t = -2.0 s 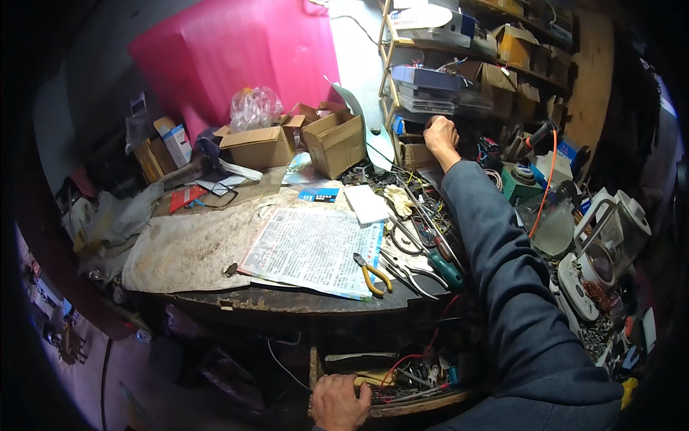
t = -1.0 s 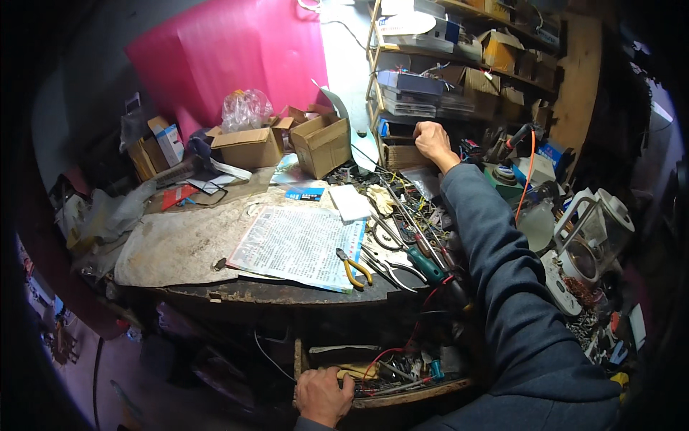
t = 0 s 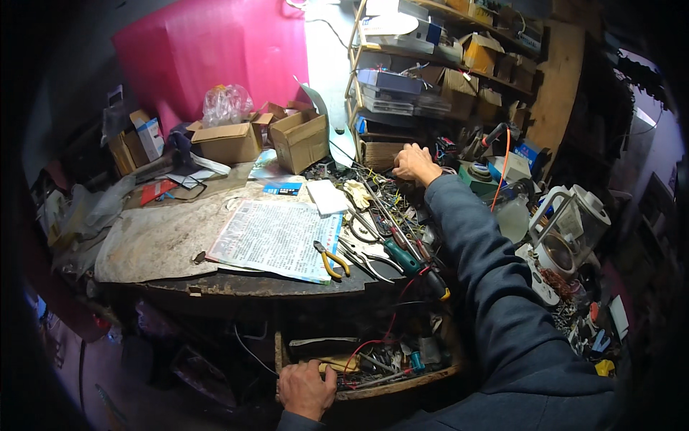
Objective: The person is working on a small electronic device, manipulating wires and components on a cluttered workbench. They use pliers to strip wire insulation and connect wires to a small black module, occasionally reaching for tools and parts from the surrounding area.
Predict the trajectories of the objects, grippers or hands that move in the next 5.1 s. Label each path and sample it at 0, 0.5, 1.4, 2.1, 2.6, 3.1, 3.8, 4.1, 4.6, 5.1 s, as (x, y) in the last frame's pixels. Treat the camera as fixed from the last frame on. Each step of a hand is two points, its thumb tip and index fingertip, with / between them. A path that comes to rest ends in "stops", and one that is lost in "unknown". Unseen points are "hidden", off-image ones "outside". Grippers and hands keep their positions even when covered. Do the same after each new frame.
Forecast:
cream cloth rag: (357, 194) (357, 194) (357, 194) (357, 194) (357, 194) (357, 194) (389, 175) (386, 168) (396, 253) (404, 371)
small clear plastic bag: (403, 172) hidden hidden hidden (412, 202) stops
right hand: (398, 171)/(397, 165) (398, 173)/(397, 165) (401, 170)/(393, 160) (382, 186)/(378, 172) (402, 172)/(394, 168) (349, 183)/(354, 180) (390, 165)/(391, 163) (389, 160)/(392, 158) (351, 335)/(348, 326) (376, 352)/(380, 346)

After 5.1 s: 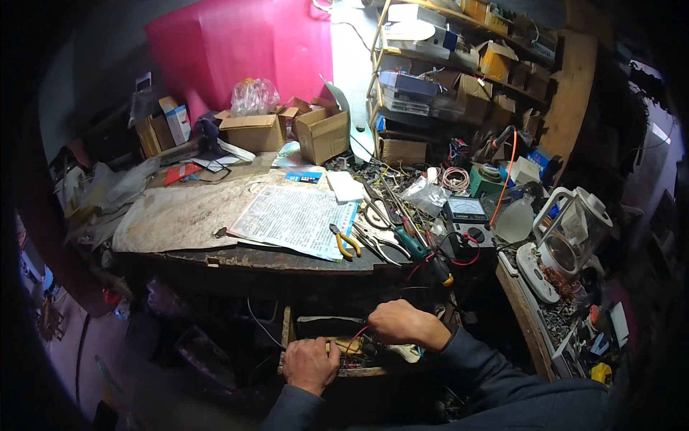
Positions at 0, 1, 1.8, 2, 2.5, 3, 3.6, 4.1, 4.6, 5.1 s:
thin black cable: (263, 328) (263, 330) (267, 327) (267, 325) (271, 324) (271, 329) (265, 299) stops
left hand: (332, 344)/(324, 345) (333, 345)/(326, 351) (337, 344)/(328, 348) (334, 344)/(326, 349) (340, 346)/(331, 350) (335, 367)/(338, 354) (258, 414)/(261, 422) outside (317, 428)/(311, 426) (317, 427)/(314, 426)
right hand: (379, 336)/(383, 331) (352, 356)/(352, 353) (350, 344)/(354, 335) (340, 328)/(338, 316) (325, 332)/(334, 327) (335, 346)/(337, 335) (335, 354)/(330, 343) (342, 345)/(339, 335) (332, 334)/(320, 327) (260, 362)/(254, 356)

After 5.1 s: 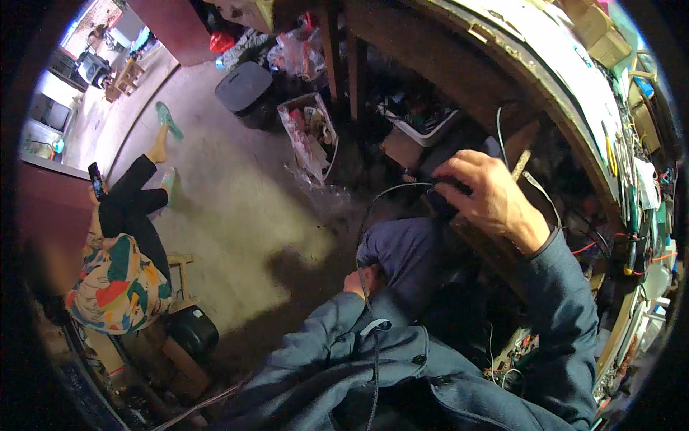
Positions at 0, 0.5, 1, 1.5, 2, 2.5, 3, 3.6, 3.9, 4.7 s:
left hand: (380, 276)/(376, 270) (378, 287)/(375, 280) (383, 299)/(380, 295) (384, 298)/(380, 295) (378, 284)/(375, 282) (374, 260)/(370, 259) (367, 255)/(363, 254) (363, 255)/(358, 255) (358, 252)/(353, 250) (334, 242)/(325, 240)
right hand: (447, 189)/(445, 175) (476, 156)/(476, 147) (480, 163)/(477, 147) (478, 157)/(476, 145) (466, 160)/(474, 157) (461, 156)/(469, 153) (459, 152)/(465, 150) (454, 151)/(460, 149) (455, 141)/(453, 138) (450, 153)/(453, 154)

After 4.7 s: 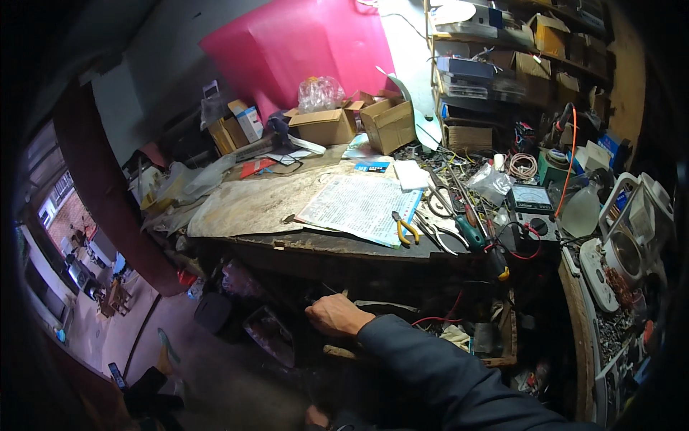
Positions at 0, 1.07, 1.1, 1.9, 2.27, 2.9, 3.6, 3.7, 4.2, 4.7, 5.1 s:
thin black cable: (328, 289) hidden hidden (335, 289) (338, 294) stops
left hand: (320, 405)/(314, 407) (327, 302)/(331, 304) (327, 301)/(331, 304) (359, 302)/(357, 314) (375, 317)/(375, 313) (380, 322)/(379, 317) (380, 321)/(378, 319) (380, 320)/(378, 319) (382, 321)/(378, 319) (386, 321)/(378, 324) (385, 323)/(378, 325)
right hand: (313, 317)/(318, 316) (320, 313)/(315, 304) (320, 312)/(314, 302) (351, 288)/(354, 283) (386, 305)/(391, 297) (392, 310)/(393, 301) stops

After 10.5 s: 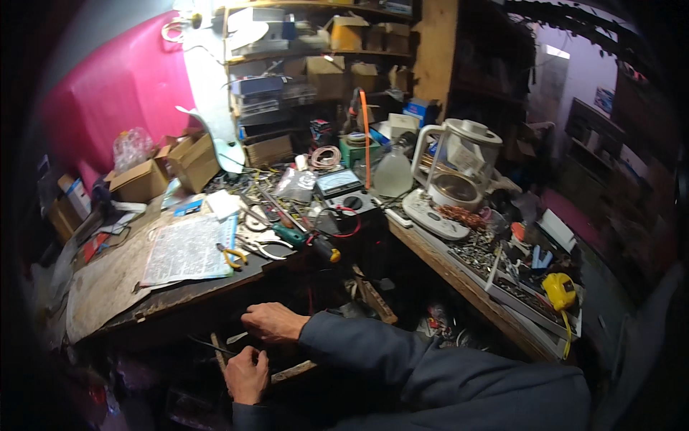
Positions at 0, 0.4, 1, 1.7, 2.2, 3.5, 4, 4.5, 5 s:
black coiled cord bundle: hidden (500, 201) (500, 201) (500, 201) (500, 201) (501, 191) (499, 179) (513, 163) (497, 161)
right hand: (256, 332)/(254, 325) (253, 327)/(254, 320) (251, 331)/(255, 325) (250, 334)/(253, 327) (249, 330)/(255, 322) (498, 195)/(496, 187) (509, 175)/(511, 165) (518, 155)/(520, 152) (495, 149)/(490, 152)

